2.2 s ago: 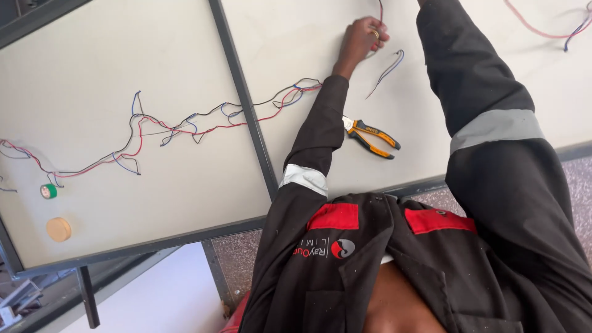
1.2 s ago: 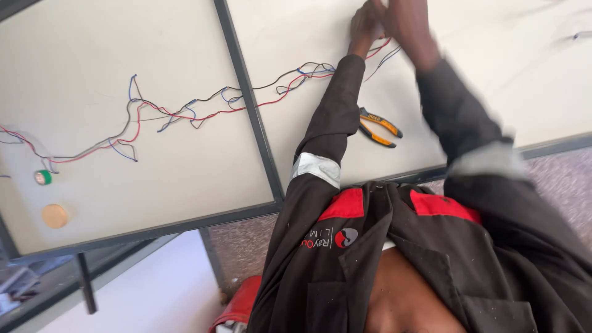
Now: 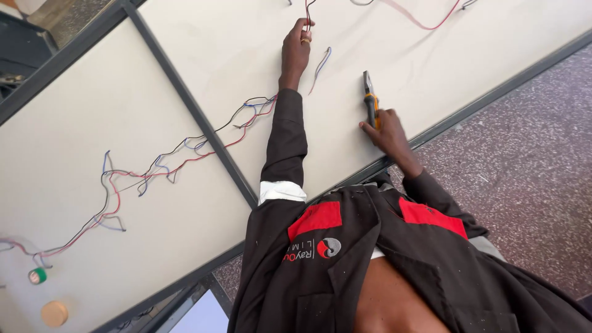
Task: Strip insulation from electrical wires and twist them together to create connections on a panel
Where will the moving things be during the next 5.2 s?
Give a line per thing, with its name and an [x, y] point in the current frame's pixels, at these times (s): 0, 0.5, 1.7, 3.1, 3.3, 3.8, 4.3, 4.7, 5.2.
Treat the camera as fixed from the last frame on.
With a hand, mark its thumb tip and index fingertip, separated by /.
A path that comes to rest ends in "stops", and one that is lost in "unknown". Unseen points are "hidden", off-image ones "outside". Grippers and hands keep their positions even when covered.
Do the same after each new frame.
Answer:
orange and black pliers: [371, 102] [376, 101] [376, 101] [333, 90] [314, 61] [310, 61] [330, 36] [322, 71] [323, 76]
long red and black wire harness: [255, 111] [240, 125] [236, 130] [253, 109] [254, 111] [258, 115] [260, 110] stops
left hand: [306, 35]/[315, 26] [298, 5]/[303, 5] [285, 11]/[291, 12] [270, 22]/[266, 8] [265, 34]/[261, 17] [272, 39]/[272, 25] [267, 39]/[267, 26] stops

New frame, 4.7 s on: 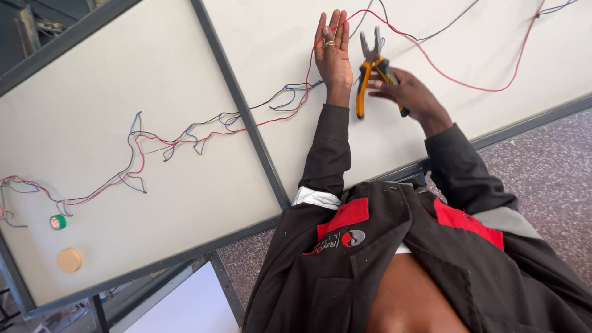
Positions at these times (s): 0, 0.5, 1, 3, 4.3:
orange and black pliers: [376, 68] [375, 72] [363, 48] [387, 35] [367, 10]
left hand: [324, 29]/[325, 14] [322, 29]/[321, 12] [321, 29]/[321, 12] [353, 28]/[375, 49] [338, 24]/[347, 17]
right hand: [375, 85]/[367, 75] [366, 84]/[363, 84] [352, 48]/[359, 51] [380, 42]/[385, 50] [377, 21]/[391, 17]

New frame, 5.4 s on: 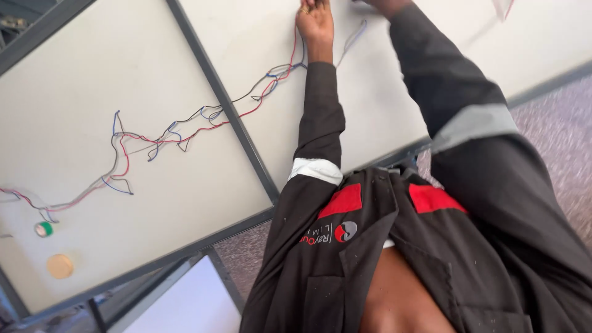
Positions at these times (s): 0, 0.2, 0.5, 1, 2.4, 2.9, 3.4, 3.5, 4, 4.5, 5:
orange and black pliers: [384, 5] [392, 7] [427, 0] stops
long red and black wire harness: [275, 81] [272, 85] [270, 82] [251, 88] [260, 90] [263, 75] [269, 74] [269, 74] [270, 78] stops
left hand: outside/[302, 1] outside [317, 2]/[338, 24] [295, 2]/outside outside outside outside outside outside outside outside

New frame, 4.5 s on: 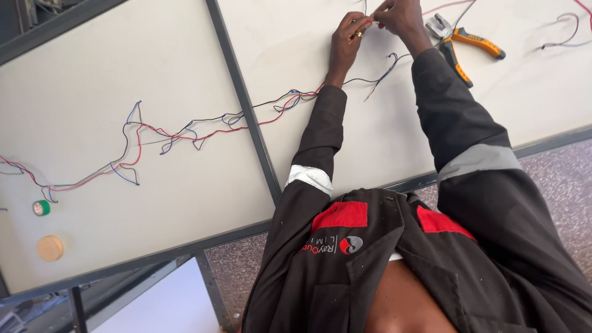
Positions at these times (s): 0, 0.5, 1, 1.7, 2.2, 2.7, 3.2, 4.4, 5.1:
left hand: [369, 23]/[374, 19] [367, 21]/[372, 20] [367, 32]/[371, 25] [362, 28]/[367, 34] [361, 30]/[361, 36] [361, 31]/[367, 22] [356, 23]/[357, 32] [368, 24]/[370, 28] [368, 24]/[368, 27]
right hand: [374, 12]/[380, 16] [370, 23]/[374, 20] [375, 23]/[376, 38] [371, 36]/[382, 31] [364, 25]/[378, 38] [377, 17]/[379, 28] [382, 19]/[385, 21] [371, 29]/[365, 32] [367, 32]/[376, 28]

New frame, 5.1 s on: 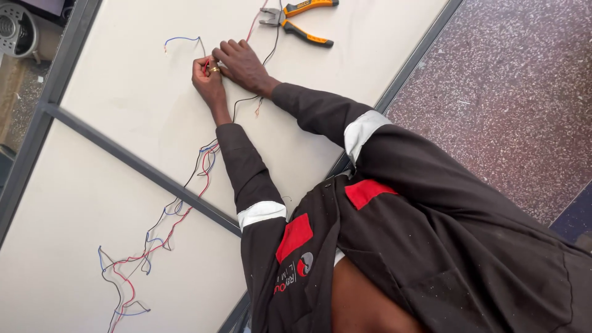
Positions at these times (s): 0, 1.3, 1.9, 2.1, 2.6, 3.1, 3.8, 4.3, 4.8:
long red and black wire harness: [205, 155] [201, 158] [196, 155] [191, 162] [190, 158] [196, 152] [199, 149] [189, 159] [188, 158]
short blue and black wire: [195, 39] hidden [168, 53] [159, 53] [159, 50] [167, 41] [164, 41] [159, 49] [159, 46]
left hand: [210, 57]/[213, 59] [197, 63]/[199, 67] [194, 66]/[194, 61] [186, 66]/[191, 66] [185, 63]/[191, 62] [187, 61]/[188, 56] [189, 52]/[193, 50] [179, 63]/[184, 57] [178, 59]/[179, 56]
right hand: [213, 65]/[217, 57] [207, 59]/[212, 58] [201, 68]/[197, 54] [195, 66]/[196, 61] [190, 61]/[194, 59] [199, 55]/[214, 61] [190, 54]/[196, 49] [183, 56]/[191, 64] [182, 60]/[186, 56]

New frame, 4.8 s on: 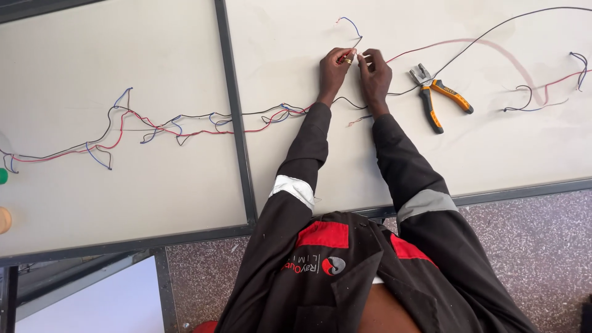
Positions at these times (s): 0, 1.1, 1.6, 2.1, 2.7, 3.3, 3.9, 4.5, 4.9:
long red and black wire harness: [283, 112] [287, 115] [289, 116] [288, 113] [283, 115] [285, 118] [283, 127] [276, 129] [267, 133]
short blue and black wire: [358, 32] [363, 36] [365, 36] [366, 35] [359, 40] [362, 49] [362, 49] [362, 49] [348, 48]
short blue and black wire: [362, 118] [362, 118] [362, 118] [362, 118] [362, 118] [362, 118] [371, 126] [359, 132] [347, 134]
left hand: [355, 51]/[356, 50] [358, 52]/[360, 55] [364, 59]/[369, 59] [361, 55]/[364, 54] [354, 55]/[358, 52] [368, 110]/[365, 105] [364, 103]/[365, 100] [356, 85]/[356, 84] [333, 64]/[336, 62]
right hand: [359, 55]/[364, 55] [358, 55]/[363, 57] [367, 61]/[360, 70] [365, 60]/[363, 58] [374, 61]/[375, 56] [382, 117]/[384, 104] [379, 129]/[374, 120] [370, 132]/[366, 129] [360, 108]/[359, 105]

